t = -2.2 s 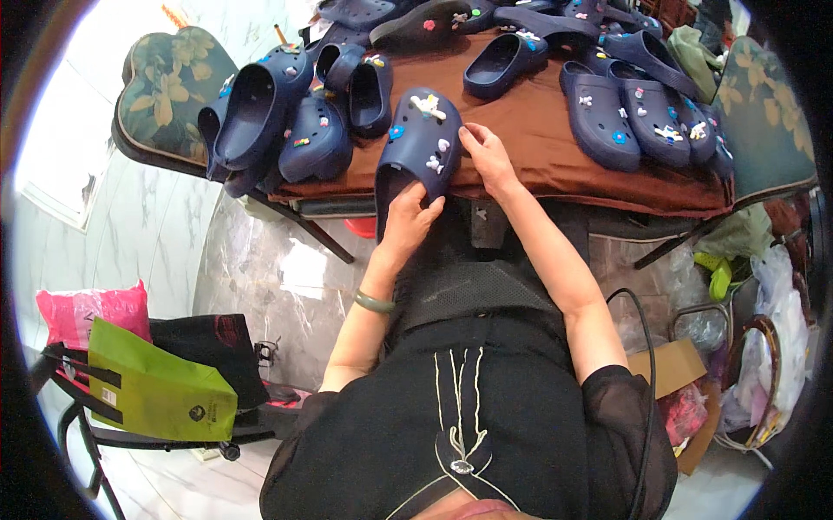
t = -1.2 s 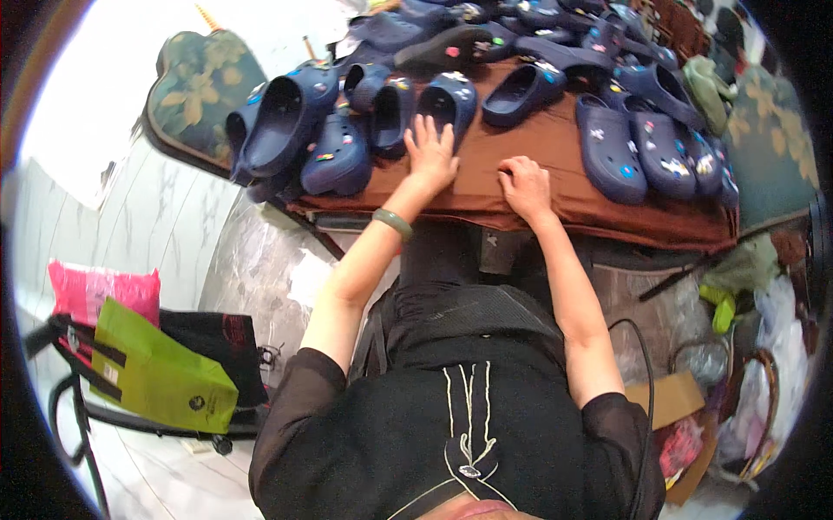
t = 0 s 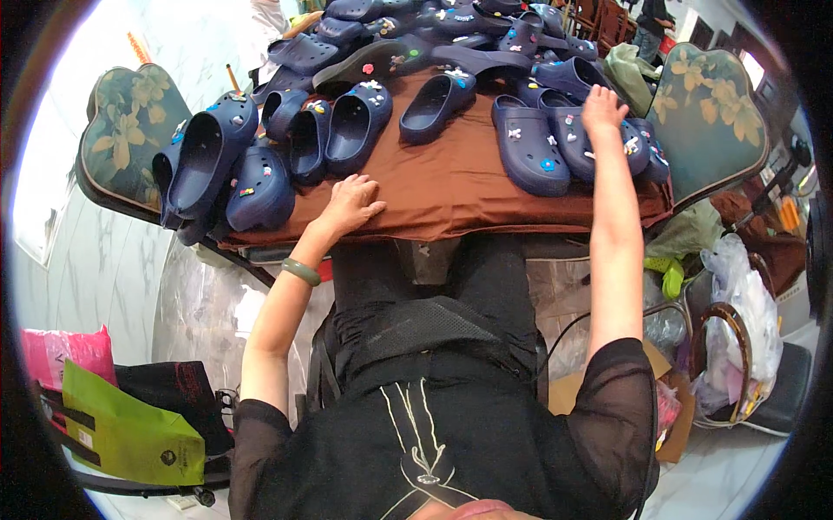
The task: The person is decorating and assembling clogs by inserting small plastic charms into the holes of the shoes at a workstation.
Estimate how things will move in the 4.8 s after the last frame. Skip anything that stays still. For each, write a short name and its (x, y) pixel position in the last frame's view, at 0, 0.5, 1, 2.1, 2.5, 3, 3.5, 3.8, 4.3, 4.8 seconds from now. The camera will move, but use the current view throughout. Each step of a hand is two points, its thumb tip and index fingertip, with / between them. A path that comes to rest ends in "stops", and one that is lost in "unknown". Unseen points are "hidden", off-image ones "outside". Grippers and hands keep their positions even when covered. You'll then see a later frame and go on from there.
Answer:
navy clog with charms: (575, 78) (552, 66) (375, 220) (357, 220) (368, 228) (368, 235) (369, 209) stops
white and blue airplane charm: hidden hidden (416, 158) hidden hidden (449, 158) stops
blue flower charm: hidden hidden (381, 168) (365, 178) (384, 188) (410, 172) (435, 157) hidden hidden hidden
small pink and white charm: hidden hidden (422, 191) (409, 205) (427, 223) (428, 221) (417, 185) (417, 184) hidden hidden
green leaf charm: hidden hidden (408, 204) (390, 220) (408, 238) (408, 235) (404, 205) (409, 205) stops
left hand: (382, 203)/(371, 193) (428, 187)/(420, 163) (352, 230)/(357, 210) (378, 204)/(383, 193) (383, 203)/(390, 194) (387, 210)/(393, 205) (371, 185)/(386, 186) (377, 185)/(392, 182) (380, 191)/(386, 186) (374, 183)/(384, 181)
right hand: (596, 100)/(598, 89) (566, 123)/(575, 108) (431, 178)/(434, 167) (420, 144)/(427, 144) (430, 151)/(432, 134) (381, 171)/(390, 170) (442, 144)/(430, 142) (420, 168)/(425, 193) (412, 180)/(424, 194) (420, 179)/(412, 197)

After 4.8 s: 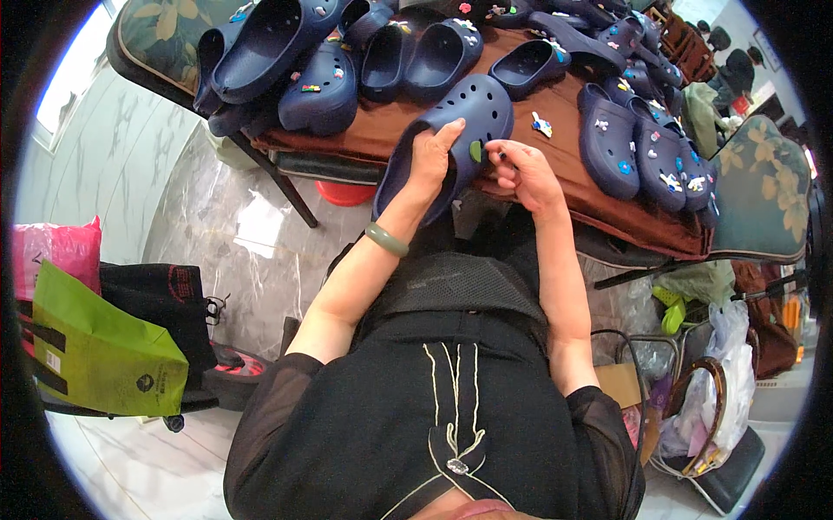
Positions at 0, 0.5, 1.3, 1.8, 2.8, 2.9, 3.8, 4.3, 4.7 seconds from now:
navy clog with charms: (444, 147) (446, 143) (446, 145) (450, 143) (452, 163) stops
white and blue airplane charm: (541, 125) (541, 125) (541, 125) (543, 124) (533, 120) (517, 115) (506, 117) (496, 118) (502, 123)
green leaf charm: (476, 151) hidden hidden (528, 136) stops
left hand: (460, 120)/(467, 122) (462, 126)/(461, 130) (463, 130)/(468, 124) (463, 129)/(471, 130) (468, 158)/(472, 150) (468, 159)/(472, 151) (469, 162)/(477, 157) stops
right hand: (507, 133)/(492, 148) (467, 147)/(482, 162) (532, 132)/(540, 131) (540, 124)/(541, 120) (540, 110)/(529, 112) (514, 112)/(508, 113) (504, 115)/(508, 105) (507, 128)/(507, 110) (504, 122)/(516, 103)

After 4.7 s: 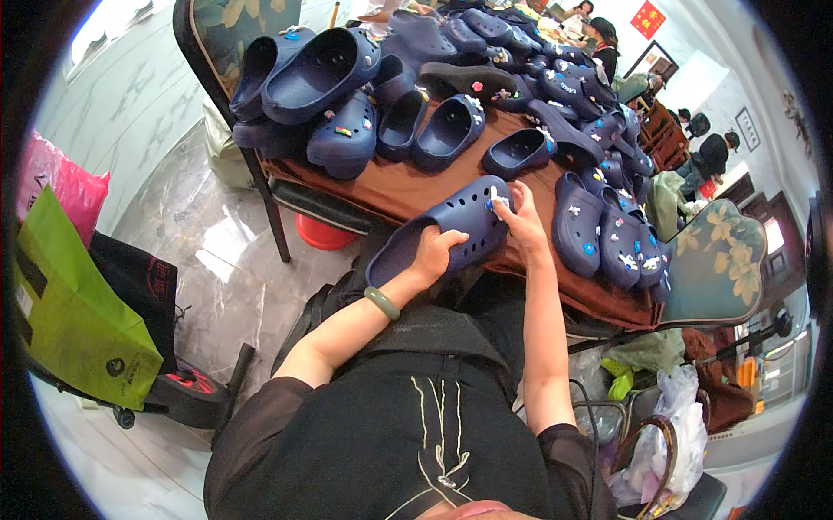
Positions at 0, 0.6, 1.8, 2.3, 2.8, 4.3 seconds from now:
navy clog with charms: (441, 230) (443, 225) (434, 210) (432, 211) (429, 215) (425, 228)
white and blue airplane charm: (496, 200) (491, 189) (476, 169) (476, 169) hidden hidden
blue flower charm: (513, 229) (513, 229) (535, 237) (528, 232) (519, 225) (519, 225)
left hand: (462, 232)/(467, 229) (454, 220)/(460, 215) (449, 206)/(454, 198) (448, 206)/(454, 199) (452, 208)/(456, 197) (450, 214)/(456, 202)
right hand: (495, 199)/(506, 183) (524, 190)/(525, 183) (522, 230)/(528, 225) (509, 212)/(512, 207) (450, 174)/(450, 165) (459, 184)/(449, 178)

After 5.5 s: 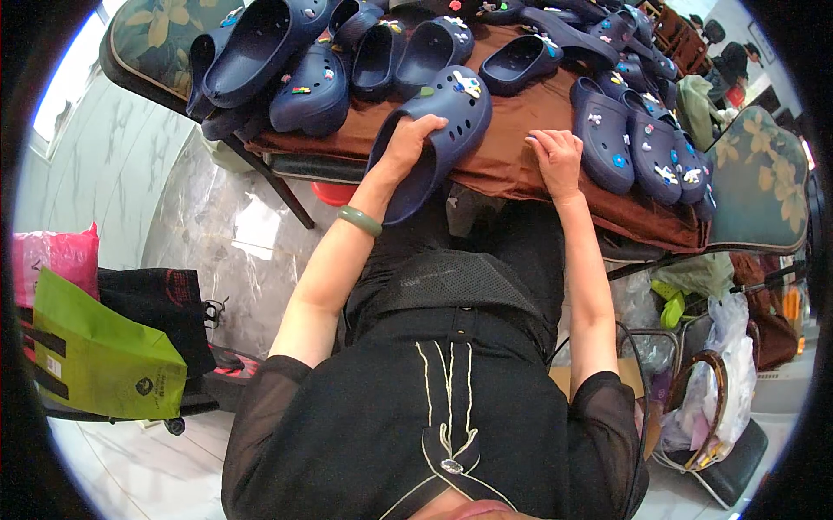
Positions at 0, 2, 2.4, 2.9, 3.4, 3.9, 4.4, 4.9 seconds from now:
blue flower charm: hidden (458, 140) (458, 142) (458, 143) (456, 140) (447, 140) (444, 141) (440, 142)
small pink and white charm: (530, 139) (516, 136) (472, 122) (473, 126) (469, 126) (465, 126) (461, 127) (456, 127)
green leaf charm: (426, 91) (428, 91) (428, 92) (427, 92) (426, 91) (422, 94) (417, 97) (409, 99)
left hand: (442, 118)/(447, 116) (454, 136)/(455, 122) unknown
right hand: (529, 141)/(534, 133) (513, 135)/(517, 130) (470, 125)/(472, 119) (470, 129)/(480, 120) (461, 124)/(488, 107) (463, 126)/(479, 112) (469, 116)/(474, 112) (467, 117)/(472, 114)

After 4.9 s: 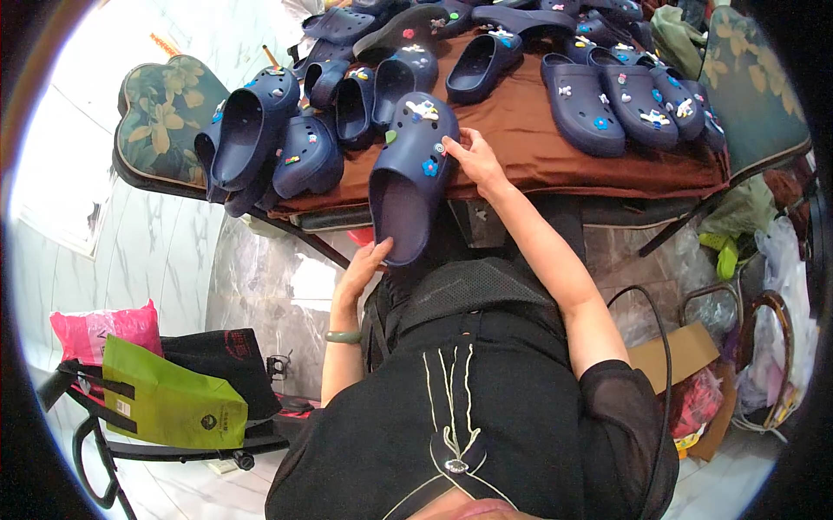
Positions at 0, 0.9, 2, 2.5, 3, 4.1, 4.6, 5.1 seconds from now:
navy clog with charms: (413, 175) (422, 47) (448, 48) stops
navy clog with charms: (582, 107) (582, 107) (590, 112) (536, 134) (443, 171) (443, 179) (446, 175) (442, 189)
round blue charm: (600, 123) (600, 123) (608, 132) (609, 138) hidden hidden (516, 126) hidden
white bunny charm: (565, 91) (565, 91) hidden hidden (471, 176) (482, 169) stops
left hand: (387, 241)/(389, 248) (389, 64)/(399, 72) (507, 146)/(494, 125) (505, 129)/(506, 122) (429, 126)/(449, 128) (444, 153)/(457, 145) (455, 163)/(458, 150) (447, 163)/(448, 147)
right hand: (445, 136)/(453, 131) (506, 132)/(505, 130) (546, 75)/(559, 69) (520, 147)/(537, 143) (465, 117)/(468, 113) (481, 91)/(489, 103) (508, 106)/(513, 95) (442, 136)/(441, 137)

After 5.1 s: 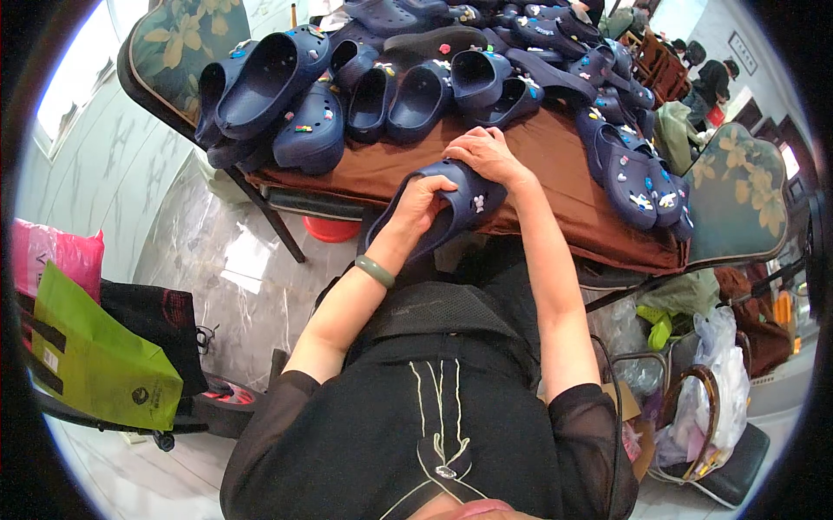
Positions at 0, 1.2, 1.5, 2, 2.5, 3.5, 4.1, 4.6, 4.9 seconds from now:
navy clog with charms: (440, 208) (443, 183) stops
white bunny charm: (479, 203) hidden hidden hidden (542, 158) hidden hidden hidden hidden
left hand: (451, 184)/(456, 170) (447, 161)/(456, 167) (447, 164)/(454, 170) (445, 166)/(451, 165) (443, 165)/(453, 171) (428, 158)/(443, 172) (435, 162)/(450, 172) (426, 160)/(444, 166) (424, 159)/(445, 165)
right hand: (451, 158)/(447, 157) (473, 158)/(488, 180) (475, 164)/(482, 187) (483, 167)/(482, 183) (547, 156)/(538, 160) (551, 166)/(554, 162) (534, 169)/(540, 165) stops

